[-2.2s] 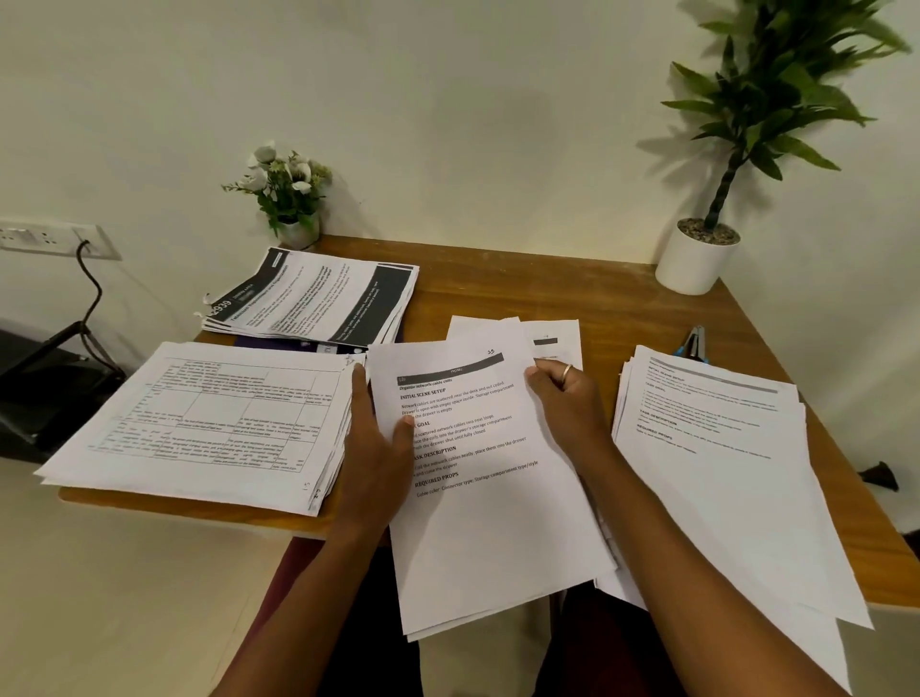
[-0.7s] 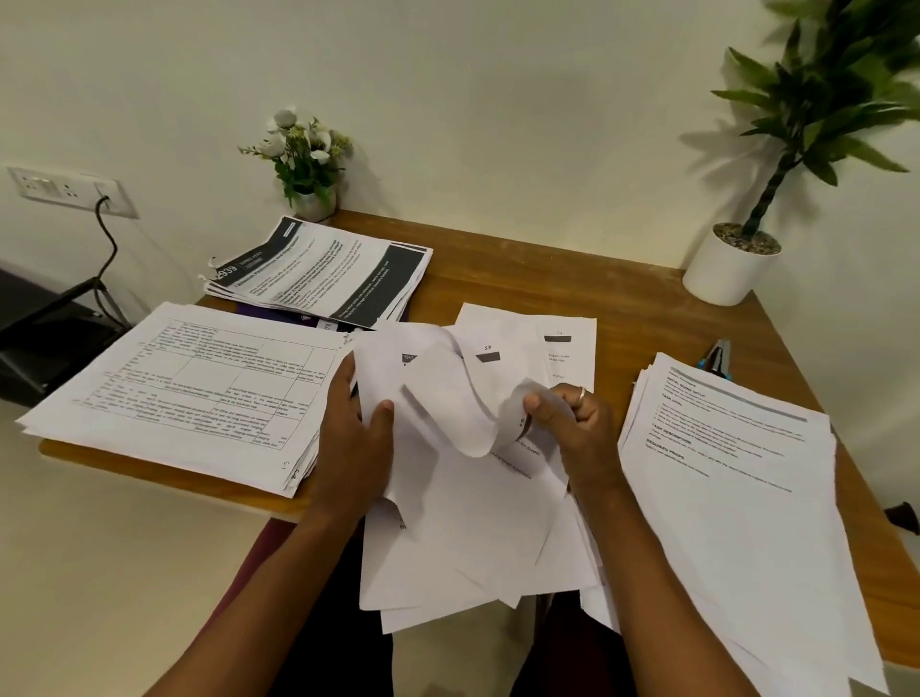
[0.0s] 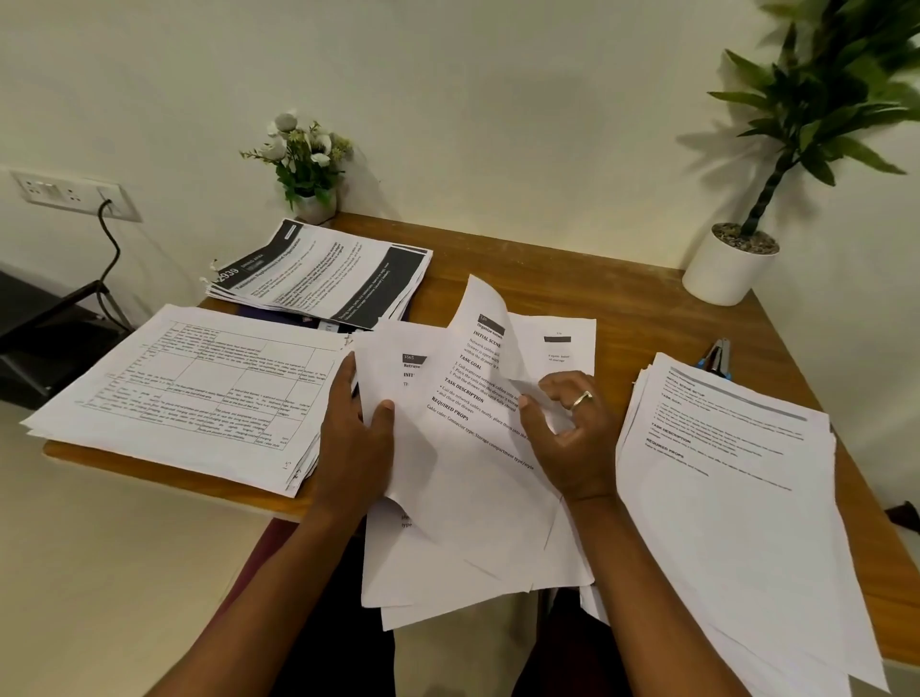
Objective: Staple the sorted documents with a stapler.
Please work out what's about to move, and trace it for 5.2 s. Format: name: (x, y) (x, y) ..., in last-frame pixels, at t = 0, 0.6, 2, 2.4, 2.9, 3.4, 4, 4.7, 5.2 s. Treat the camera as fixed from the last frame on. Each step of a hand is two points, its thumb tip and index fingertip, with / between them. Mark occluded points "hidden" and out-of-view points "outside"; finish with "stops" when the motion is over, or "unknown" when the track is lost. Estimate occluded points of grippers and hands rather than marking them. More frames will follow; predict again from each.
stack of printed documents: (467, 481) (474, 474) (480, 480) (473, 529) (465, 489) (468, 485) (473, 481) (474, 493) (473, 500)
printed sheet with dark header: (558, 345) (564, 339) (614, 228) (527, 333) (458, 464) (466, 467) (470, 465) (459, 499) (458, 505)
left hand: (391, 396)/(350, 355) (400, 391)/(367, 359) (400, 406)/(381, 373) (394, 406)/(382, 377) (362, 373)/(383, 377) (391, 406)/(393, 382) (401, 406)/(377, 359) (430, 372)/(429, 409) (431, 373)/(422, 415)
right hand: (526, 395)/(539, 385) (550, 374)/(552, 369) (698, 179)/(705, 183) (603, 253)/(596, 259) (500, 390)/(516, 379) (500, 381)/(524, 361) (535, 342)/(519, 360) (452, 392)/(469, 371) (436, 391)/(458, 364)

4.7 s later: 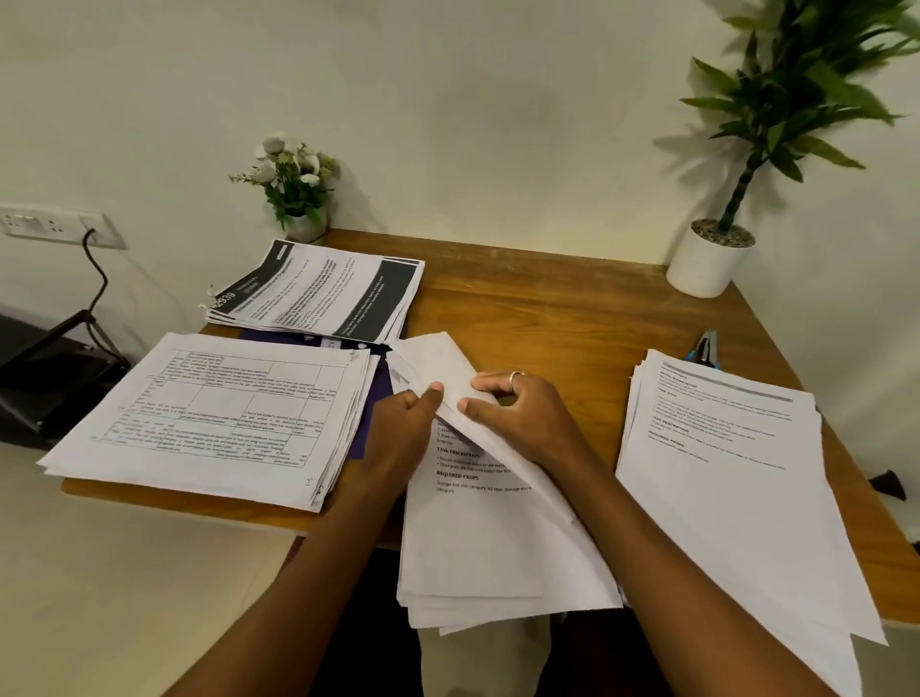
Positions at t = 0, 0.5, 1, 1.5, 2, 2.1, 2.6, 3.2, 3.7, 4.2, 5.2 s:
printed sheet with dark header: (477, 503) (478, 510) (471, 507) (471, 502) (471, 504) (473, 503) (500, 484) hidden hidden hidden hidden
printed sheet with dense text: hidden hidden (521, 399) (534, 408) (544, 400) (571, 368) (612, 251) (492, 466) (499, 476) (496, 492) (493, 480)
left hand: (437, 383)/(440, 419) (439, 384)/(433, 425) (441, 397)/(430, 428) (441, 398)/(432, 428) (442, 399)/(433, 428) (444, 393)/(439, 429) (436, 410)/(444, 393) (428, 423)/(443, 402) (425, 423)/(428, 439) (413, 423)/(428, 427) (442, 396)/(452, 390)
right hand: (461, 401)/(474, 379) (446, 402)/(463, 373) (518, 368)/(512, 332) (561, 384)/(554, 380) (598, 364)/(592, 357) (651, 337)/(643, 327) (747, 227)/(729, 223) (567, 376)/(564, 404) (572, 370)/(559, 367) (567, 371)/(560, 366) (497, 409)/(497, 369)

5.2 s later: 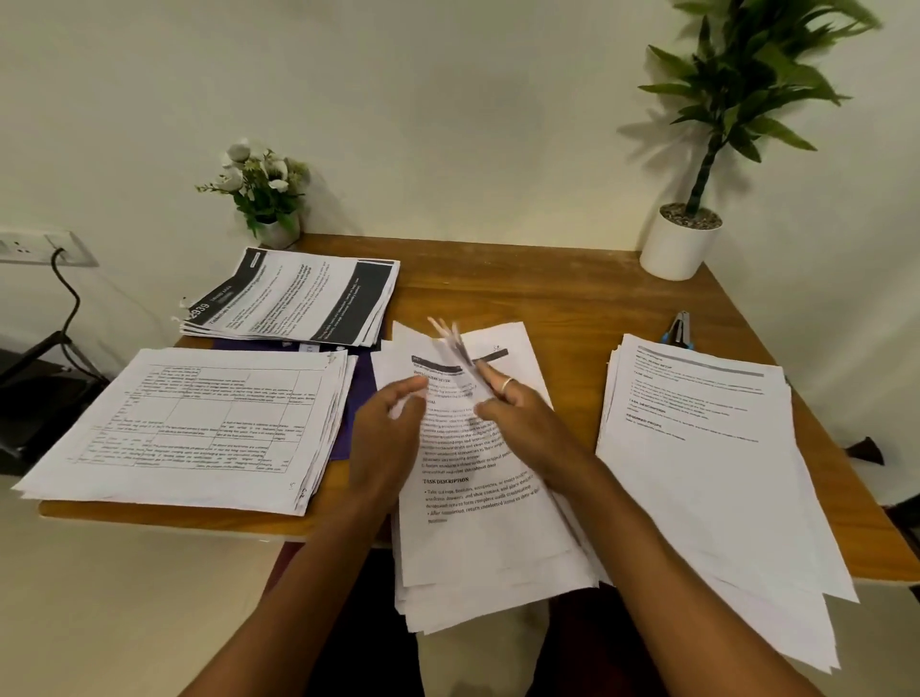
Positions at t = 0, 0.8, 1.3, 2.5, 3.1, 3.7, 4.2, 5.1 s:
stack of printed documents: (482, 486) (467, 489) (466, 485) (470, 487) (472, 485) (463, 424) (436, 445) (438, 447)
printed sheet with dense text: (474, 471) (432, 497) (428, 501) (442, 502) (444, 500) (452, 403) (428, 423) (434, 411)
left hand: (419, 392)/(429, 386) (430, 395)/(439, 432) (424, 398)/(421, 437) (431, 412)/(435, 426) (431, 405)/(436, 418) (395, 380)/(359, 355) (385, 375)/(384, 365) (373, 385)/(367, 371)
right hand: (474, 401)/(473, 362) (439, 410)/(472, 360) (516, 408)/(505, 386) (511, 396)/(522, 372) (511, 403)/(536, 361) (518, 370)/(515, 362) (488, 336)/(456, 358) (525, 386)/(532, 375)

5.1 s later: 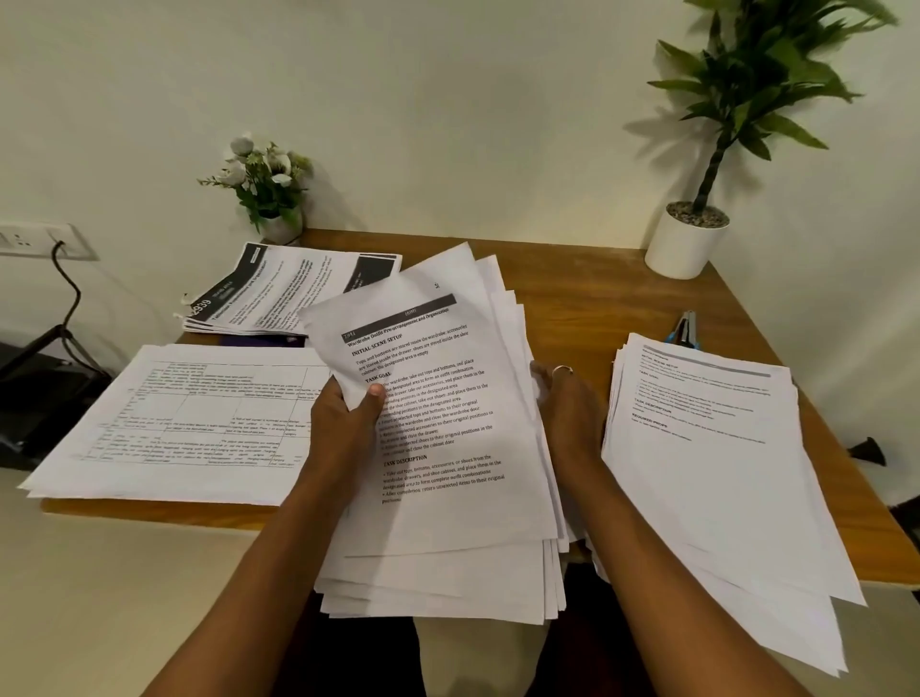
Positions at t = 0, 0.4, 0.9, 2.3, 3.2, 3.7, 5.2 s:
printed sheet with dense text: (438, 410) (436, 411) (438, 412) (434, 403) (426, 414) (428, 417) (421, 422)
left hand: (377, 383)/(371, 368) (379, 385)/(374, 366) (379, 384)/(376, 366) (371, 383)/(368, 368) (358, 383)/(360, 372) stops
right hand: (530, 385)/(537, 373) (532, 388)/(537, 373) (527, 381)/(535, 363) (561, 334)/(556, 331) (506, 393)/(524, 370) (518, 387)/(527, 381) (511, 328)/(457, 367)

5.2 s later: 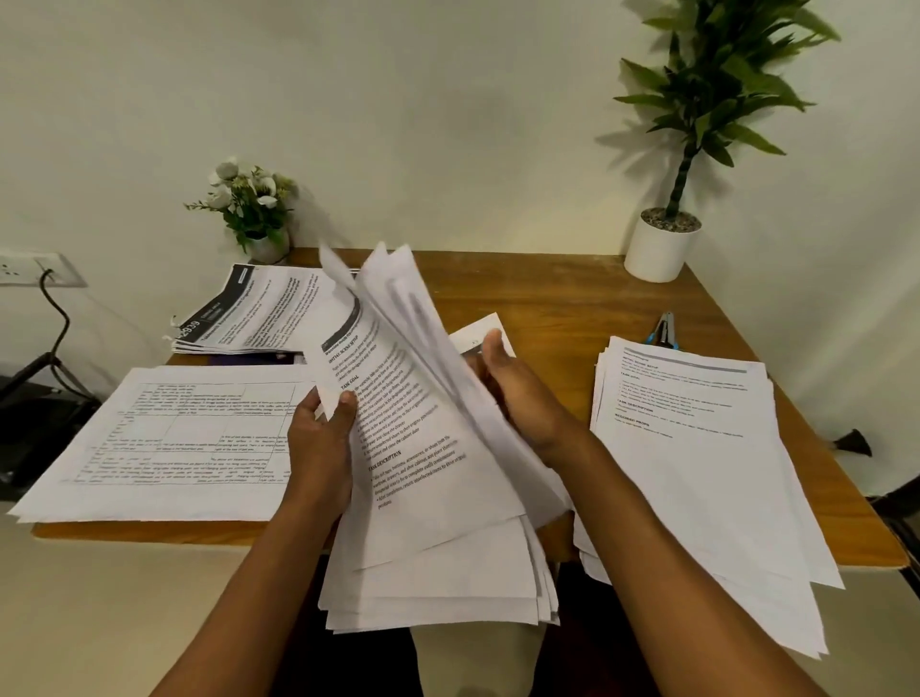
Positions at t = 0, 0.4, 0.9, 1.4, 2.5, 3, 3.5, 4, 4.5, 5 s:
stack of printed documents: (424, 453) (423, 455) (422, 458) (425, 456) (421, 455) (420, 456) (416, 431) (434, 456) (428, 458) (452, 554)
printed sheet with dense text: (410, 431) (413, 440) (415, 444) (415, 442) (406, 434) (405, 436) (405, 395) (426, 427) (421, 422) (307, 397)
printed sheet with dark header: hidden hidden hidden hidden (482, 381) (485, 376) (519, 336) (527, 349) (569, 258) (461, 375)
left hand: (349, 392)/(341, 381) (344, 397)/(348, 389) (345, 395)/(351, 390) (347, 396)/(353, 394) (344, 394)/(347, 389) (344, 396)/(349, 392) (339, 373)/(330, 362) (341, 390)/(345, 377) (333, 361)/(332, 371) (245, 375)/(268, 378)
right hand: (489, 335)/(439, 375) (494, 392)/(513, 368) (508, 377)/(519, 384) (551, 348)/(560, 341) (497, 390)/(508, 392) (500, 389)/(509, 389) (567, 324)/(577, 316) (572, 328)/(579, 317) (639, 260)/(641, 256) (523, 342)/(523, 333)

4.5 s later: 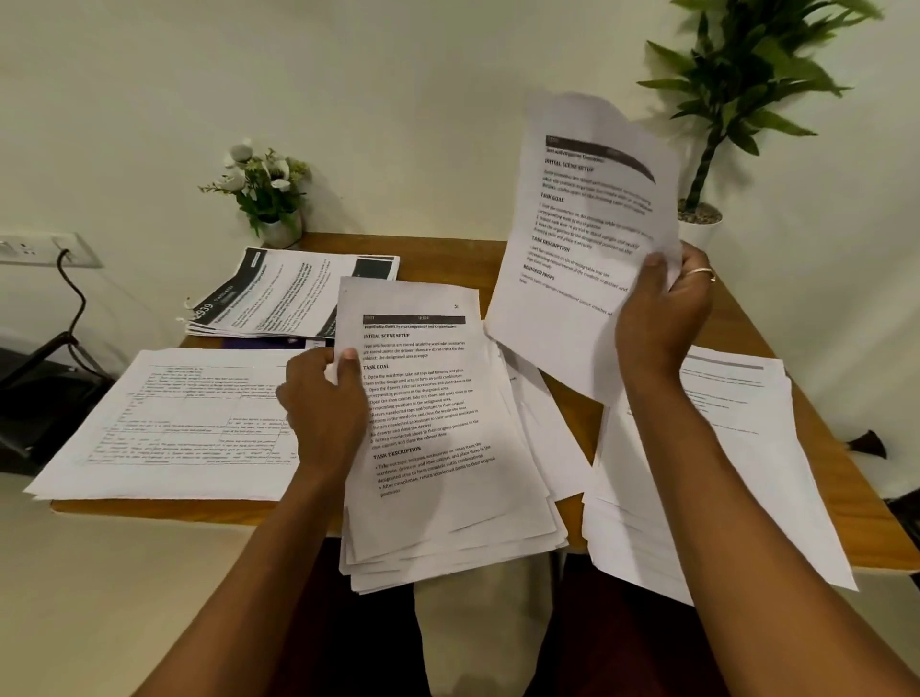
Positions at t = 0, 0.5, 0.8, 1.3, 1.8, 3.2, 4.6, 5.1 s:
stack of printed documents: (438, 446) (461, 541) (461, 541) (438, 457) (440, 454) (444, 472) (437, 458) (462, 359)
printed sheet with dense text: (431, 410) (318, 382) (388, 407) (432, 443) (436, 440) (301, 397) (434, 457) (465, 371)
printed sheet with dark header: (586, 247) (473, 364) (482, 379) hidden hidden hidden hidden hidden
printed sheet with dark header: (549, 438) (549, 438) (549, 438) (534, 409) (529, 362) (442, 480) hidden hidden
left hand: (345, 346)/(344, 356) (258, 358)/(280, 362) (294, 360)/(314, 364) (348, 383)/(357, 393) (349, 381)/(359, 392) (285, 387)/(301, 401) (394, 399)/(346, 367) (409, 329)/(396, 305)
right hand: (659, 250)/(661, 246) (536, 332)/(536, 323) (468, 413)/(485, 383) (523, 364)/(533, 341) (553, 330)/(549, 334) (484, 413)/(497, 412) (473, 407)/(495, 388) (516, 329)/(525, 311)

